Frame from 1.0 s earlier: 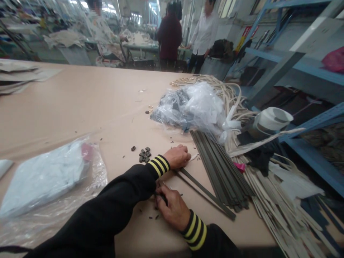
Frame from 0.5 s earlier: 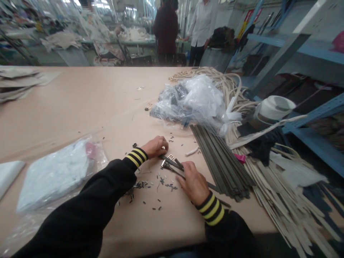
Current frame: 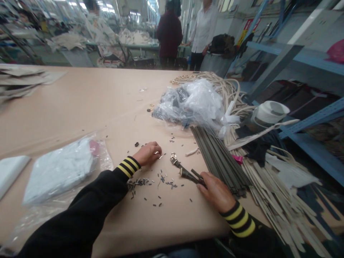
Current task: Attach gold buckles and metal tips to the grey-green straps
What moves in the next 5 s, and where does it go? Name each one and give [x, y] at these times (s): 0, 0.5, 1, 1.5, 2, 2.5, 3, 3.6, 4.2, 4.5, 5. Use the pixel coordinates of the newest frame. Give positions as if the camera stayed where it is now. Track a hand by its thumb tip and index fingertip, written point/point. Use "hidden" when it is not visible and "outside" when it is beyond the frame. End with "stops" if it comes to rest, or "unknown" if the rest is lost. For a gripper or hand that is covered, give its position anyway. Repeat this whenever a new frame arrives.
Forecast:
grey-green strap: [192, 178] [203, 166] [204, 165] [165, 200] [154, 212] [154, 211] [153, 210] [155, 210] [148, 233] [143, 235] [140, 233]
gold buckle: [161, 156] [179, 148] [182, 159] [158, 216] [145, 232] [146, 232] [145, 233] [147, 238] [140, 231] [145, 236] [148, 235]
grey-green strap with gold buckle: [187, 173] [196, 157] [200, 161] [198, 182] stops
left hand: [159, 155]/[161, 157] [177, 152]/[179, 151] [181, 160]/[179, 162] [160, 225]/[158, 229] [147, 228]/[148, 237] [148, 228]/[149, 229] [150, 231]/[148, 234] [145, 232]/[143, 242] [137, 228]/[136, 234] [141, 237]/[141, 244] [146, 234]/[143, 239]
right hand: [201, 183]/[200, 183] [211, 173]/[210, 173] [199, 167]/[199, 167] [161, 208]/[164, 214] [149, 223]/[148, 225] [149, 221]/[151, 224] [149, 222]/[149, 224] [148, 221]/[149, 218] [150, 235]/[153, 241] [146, 241]/[152, 241] [145, 237]/[147, 233]

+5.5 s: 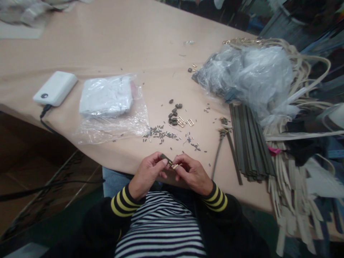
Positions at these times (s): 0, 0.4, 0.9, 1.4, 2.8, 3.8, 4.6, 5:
grey-green strap: [166, 160] [165, 158] [164, 157] [171, 163] [175, 167] [173, 170] [176, 139] [175, 138]
gold buckle: [174, 166] [173, 164] [171, 164] [173, 165] [168, 165] [165, 170] [160, 148] [159, 146]
left hand: [169, 161]/[168, 164] [167, 158]/[166, 161] [170, 161]/[169, 162] [168, 165]/[177, 160] [169, 168]/[165, 165] [165, 166]/[159, 165] [164, 146]/[160, 151] [164, 145]/[159, 149]
right hand: [174, 167]/[173, 167] [174, 167]/[172, 166] [170, 163]/[174, 159] [172, 164]/[173, 167] [169, 171]/[165, 166] [172, 174]/[175, 173] [176, 122]/[173, 124] [173, 127]/[173, 127]

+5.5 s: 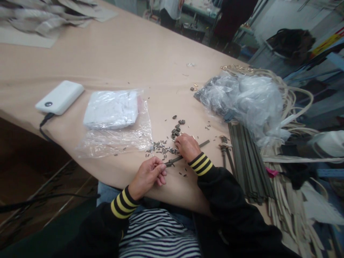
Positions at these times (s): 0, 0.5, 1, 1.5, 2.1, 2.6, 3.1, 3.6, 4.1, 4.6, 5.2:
grey-green strap: [178, 158] [176, 157] [184, 154] [184, 155] [192, 160] [197, 170] [196, 175] [178, 179] [178, 182] [177, 180] [176, 179]
gold buckle: [163, 166] [161, 164] [164, 167] [165, 171] [165, 173] [161, 175] [162, 173] [162, 176] [162, 177] [164, 177] [166, 177]
small grey-green keeper loop: [176, 140] [176, 151] [173, 166] [168, 171] [169, 172] [167, 173] [170, 174] [172, 179] stops
left hand: [169, 165]/[163, 168] [166, 162]/[162, 169] [167, 166]/[163, 171] [165, 166]/[163, 175] [171, 180]/[171, 171] [167, 176]/[168, 177] [169, 175]/[166, 179] [169, 177]/[167, 179] [169, 180]/[166, 181] [170, 181]/[167, 182] [170, 174]/[168, 183]
right hand: [177, 142]/[177, 146] [178, 152]/[177, 155] [174, 167]/[174, 169] [172, 170]/[170, 170] [172, 173]/[173, 175] [171, 175]/[169, 173] [172, 179]/[168, 175] [176, 183]/[167, 177] [178, 186]/[177, 194] [178, 182]/[178, 188] [175, 180]/[179, 188]

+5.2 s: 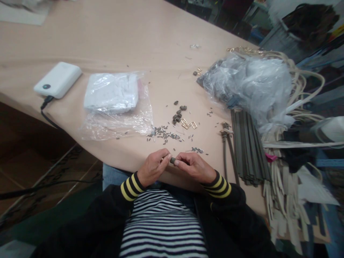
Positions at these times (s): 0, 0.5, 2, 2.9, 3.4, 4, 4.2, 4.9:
grey-green strap: [176, 161] [177, 159] [180, 162] [180, 161] [177, 165] [209, 165] [222, 174] [230, 145]
gold buckle: [166, 158] [164, 160] [172, 162] [168, 163] [166, 164] [195, 144] [202, 139] [223, 124]
left hand: [170, 156]/[168, 164] [173, 155]/[175, 162] [175, 162]/[174, 162] [177, 167]/[183, 160] [172, 166]/[176, 165] [173, 159]/[178, 158] [174, 162]/[182, 164] [178, 151]/[182, 147]
right hand: [175, 162]/[179, 169] [175, 162]/[179, 170] [179, 165]/[180, 171] [182, 163]/[181, 168] [180, 166]/[180, 171] [178, 162]/[177, 159] [180, 164]/[181, 163] [235, 131]/[234, 131]

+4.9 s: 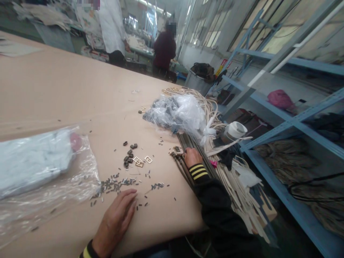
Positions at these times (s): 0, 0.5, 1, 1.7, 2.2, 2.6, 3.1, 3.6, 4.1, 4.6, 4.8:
grey-green strap: [185, 168] [190, 180] stops
grey-green strap: hidden [170, 153] [130, 213] [128, 215] [129, 215] [127, 211] [129, 207] [132, 208] [130, 210] [138, 213] [129, 214]
left hand: [134, 204]/[139, 195] [132, 200]/[133, 189] [124, 206]/[122, 222] [122, 211]/[128, 208] [126, 216]/[135, 212] [126, 214]/[132, 218] [126, 216]/[133, 209] [126, 219]/[133, 216] [110, 205]/[111, 197] [118, 209]/[122, 203] [119, 208]/[119, 203]
right hand: [186, 153]/[186, 153] [177, 164]/[177, 165] [136, 222]/[139, 217] [128, 220]/[132, 217] [128, 221]/[132, 219] [130, 220]/[133, 218] [131, 215]/[130, 216] [135, 216]/[132, 219] [132, 216]/[134, 213] [135, 217]/[128, 209] [133, 217]/[130, 214]

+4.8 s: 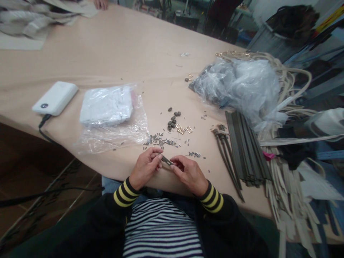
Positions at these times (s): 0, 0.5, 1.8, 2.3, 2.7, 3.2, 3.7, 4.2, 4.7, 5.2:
grey-green strap: [170, 163] [170, 160] [177, 146] [176, 153] [177, 152] [174, 153] [175, 151] [192, 140] [194, 141] [189, 143]
gold buckle: hidden [181, 130] [181, 130] [181, 130] [181, 130] [181, 130] [181, 130] [182, 128] [178, 126] [173, 128]
left hand: [164, 155]/[163, 153] [169, 153]/[166, 153] [173, 138]/[171, 139] [173, 148]/[174, 148] [174, 152]/[176, 147] [176, 154]/[174, 158] [169, 141]/[168, 147] [182, 129]/[182, 131] [178, 132]/[178, 132] [171, 134]/[171, 135]
right hand: [173, 166]/[170, 163] [171, 162]/[173, 164] [180, 151]/[179, 153] [179, 157]/[179, 160] [176, 155]/[177, 158] [174, 152]/[176, 155] [178, 157]/[178, 156] [193, 144]/[192, 146] [193, 146]/[193, 148] [188, 149]/[189, 152]

